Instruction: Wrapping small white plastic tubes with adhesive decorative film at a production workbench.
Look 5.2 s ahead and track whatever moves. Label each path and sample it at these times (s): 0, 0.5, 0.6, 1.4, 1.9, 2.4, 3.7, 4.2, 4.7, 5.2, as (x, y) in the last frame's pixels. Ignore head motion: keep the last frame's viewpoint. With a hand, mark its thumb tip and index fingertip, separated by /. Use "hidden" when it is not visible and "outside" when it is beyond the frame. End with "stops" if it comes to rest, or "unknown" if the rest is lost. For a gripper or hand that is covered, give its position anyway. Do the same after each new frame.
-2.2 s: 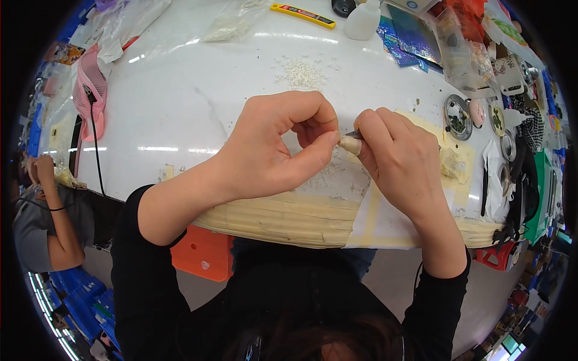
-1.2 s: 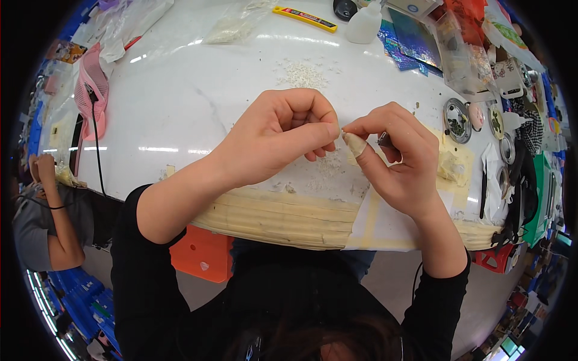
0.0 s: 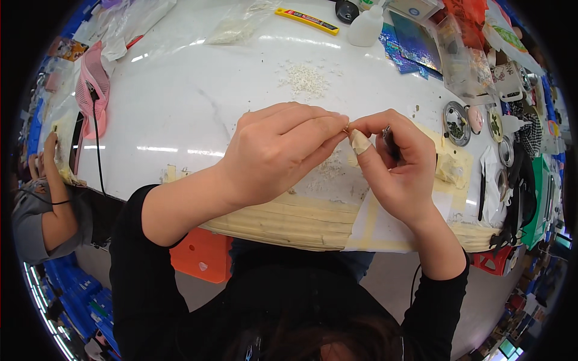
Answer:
metal craft blade: (389, 139) (388, 143) (395, 142) (383, 151) (383, 139) (386, 139) (361, 142) (365, 144) (369, 145) (377, 142)
tiny white plastic tube: (348, 129) (347, 122) (347, 122) (346, 132) (349, 134) (349, 134) (350, 145) (350, 147) (350, 140) (346, 130)
left hand: (330, 132)/(344, 120) (332, 132)/(343, 120) (333, 132)/(344, 120) (331, 139)/(339, 132) (331, 143)/(341, 137) (326, 139)/(339, 131) (324, 137)/(346, 136) (321, 138)/(345, 137) (325, 139)/(343, 136) (326, 133)/(341, 128)
right hand: (356, 140)/(355, 130) (363, 144)/(358, 128) (365, 143)/(361, 126) (364, 146)/(358, 127) (361, 150)/(359, 131) (361, 148)/(360, 132) (356, 146)/(372, 142) (355, 148)/(374, 141) (350, 154)/(378, 143) (353, 147)/(384, 140)

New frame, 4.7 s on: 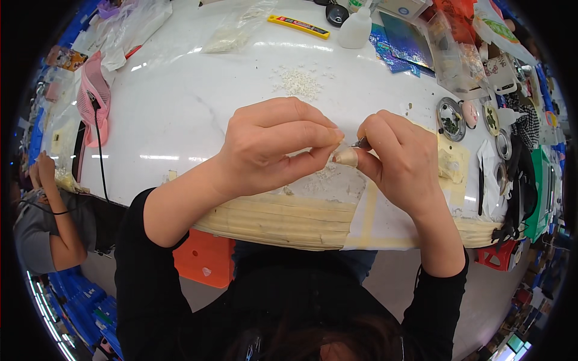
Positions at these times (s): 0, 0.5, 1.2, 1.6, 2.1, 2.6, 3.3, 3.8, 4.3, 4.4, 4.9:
metal craft blade: (361, 143) (369, 141) (358, 139) (356, 143) (375, 130) (376, 126) (388, 118) (381, 120) (387, 124) (387, 126) (378, 139)
tiny white plastic tube: (342, 140) (338, 130) (343, 144) (342, 145) (324, 101) hidden hidden hidden hidden hidden hidden
left hand: (318, 140)/(335, 136) (319, 134)/(332, 129) (319, 141)/(340, 135) (319, 141)/(341, 137) (311, 109)/(317, 104) (305, 100)/(305, 97) (304, 118)/(298, 114) (309, 155)/(313, 146) (335, 141)/(346, 147) (329, 128)/(343, 137) (324, 118)/(340, 121)
right hand: (344, 154)/(370, 142) (346, 147)/(376, 139) (349, 145)/(366, 139) (352, 149)/(364, 142) (345, 143)/(378, 135) (351, 131)/(379, 131) (359, 124)/(382, 124) (360, 128)/(374, 124) (360, 129)/(371, 125) (360, 129)/(369, 125) (363, 138)/(356, 127)

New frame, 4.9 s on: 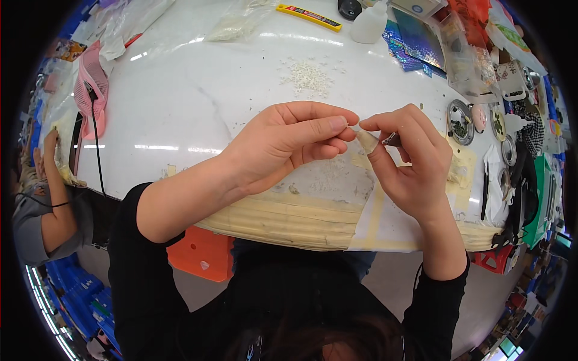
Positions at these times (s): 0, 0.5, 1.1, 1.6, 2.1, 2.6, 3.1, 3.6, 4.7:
metal craft blade: (391, 140) (379, 148) (392, 157) (389, 157) (387, 148) (370, 142) (368, 142) (368, 144) (394, 162)
tiny white plastic tube: (352, 125) (347, 133) (356, 136) (357, 136) (354, 135) (359, 144) (359, 145) (359, 147) hidden
left hand: (336, 116)/(352, 119) (338, 123)/(348, 125) (342, 131)/(354, 135) (342, 143)/(348, 137) (334, 145)/(344, 137) (337, 145)/(352, 139) (340, 149)/(355, 140) (335, 146)/(354, 142) (341, 139)/(351, 146)
right hand: (374, 138)/(370, 126) (367, 149)/(361, 137) (372, 152)/(369, 137) (370, 146)/(370, 133) (359, 151)/(366, 134) (348, 150)/(376, 143) (350, 151)/(372, 143) (354, 154)/(371, 145) (376, 152)/(358, 132)

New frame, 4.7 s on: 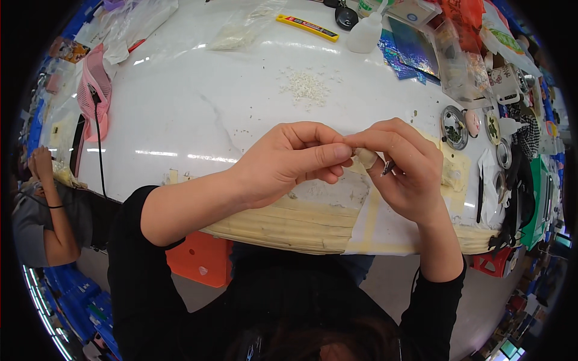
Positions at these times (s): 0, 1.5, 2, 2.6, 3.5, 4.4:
metal craft blade: (388, 167) (388, 155) (362, 142) (362, 144) (362, 146) (378, 130)
tiny white plastic tube: hidden (343, 134) (349, 144) (350, 147) (351, 148) hidden
left hand: (338, 145)/(347, 152) (335, 138)/(332, 140) (332, 151)/(340, 143) (329, 152)/(341, 144) (327, 154)/(341, 147) (325, 143)/(331, 138)
right hand: (371, 158)/(353, 138) (362, 154)/(354, 134) (349, 153)/(361, 147) (351, 153)/(363, 148) (346, 155)/(363, 151) (357, 136)/(374, 137)

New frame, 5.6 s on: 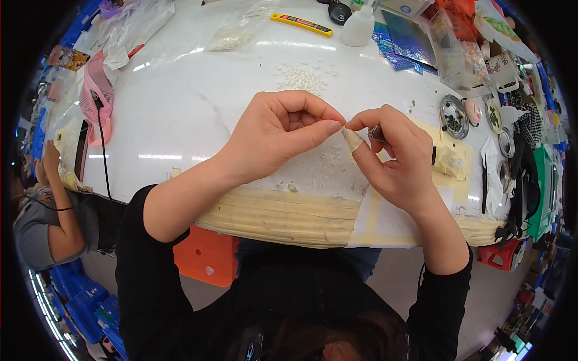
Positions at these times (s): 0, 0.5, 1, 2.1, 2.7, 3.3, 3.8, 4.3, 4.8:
metal craft blade: (376, 134) (374, 133) (395, 121) (387, 124) (374, 137) (376, 139) (375, 145) (385, 140) (377, 149)
tiny white plastic tube: (343, 126) (346, 130) hidden (339, 148) (341, 128) stops
left hand: (335, 129)/(338, 125) (331, 133)/(338, 130) (323, 150)/(323, 144) (329, 155)/(324, 148) (332, 125)/(336, 96) (333, 126)/(339, 125) (333, 126)/(338, 131) (330, 137)/(336, 135) (330, 138)/(336, 131)
right hand: (359, 140)/(354, 125) (358, 141)/(358, 125) (367, 125)/(371, 116) (364, 130)/(364, 121) (362, 141)/(347, 123) (361, 143)/(351, 129) (365, 143)/(346, 123) (364, 142)/(349, 123) (361, 143)/(354, 128)

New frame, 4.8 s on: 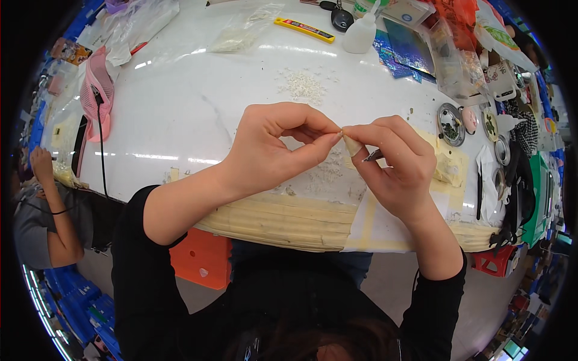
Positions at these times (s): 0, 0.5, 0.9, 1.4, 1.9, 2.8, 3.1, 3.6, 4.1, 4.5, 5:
metal craft blade: (374, 155) (358, 139) (356, 139) (355, 144) (356, 144) (366, 137) (384, 133) (394, 160) (383, 142) (361, 135) (358, 137)
tiny white plastic tube: (341, 130) (345, 139) (346, 140) (345, 145) (344, 145) (340, 134) (340, 133) (341, 132) (342, 131) (343, 131) (346, 137)
right hand: (359, 149)/(352, 134) (347, 145)/(367, 142) (347, 146)/(365, 143) (349, 149)/(363, 144) (347, 149)/(367, 146) (352, 141)/(367, 141) (366, 137)/(357, 120) (366, 151)/(347, 134) (354, 146)/(347, 120) (343, 145)/(362, 137) (347, 142)/(363, 139)

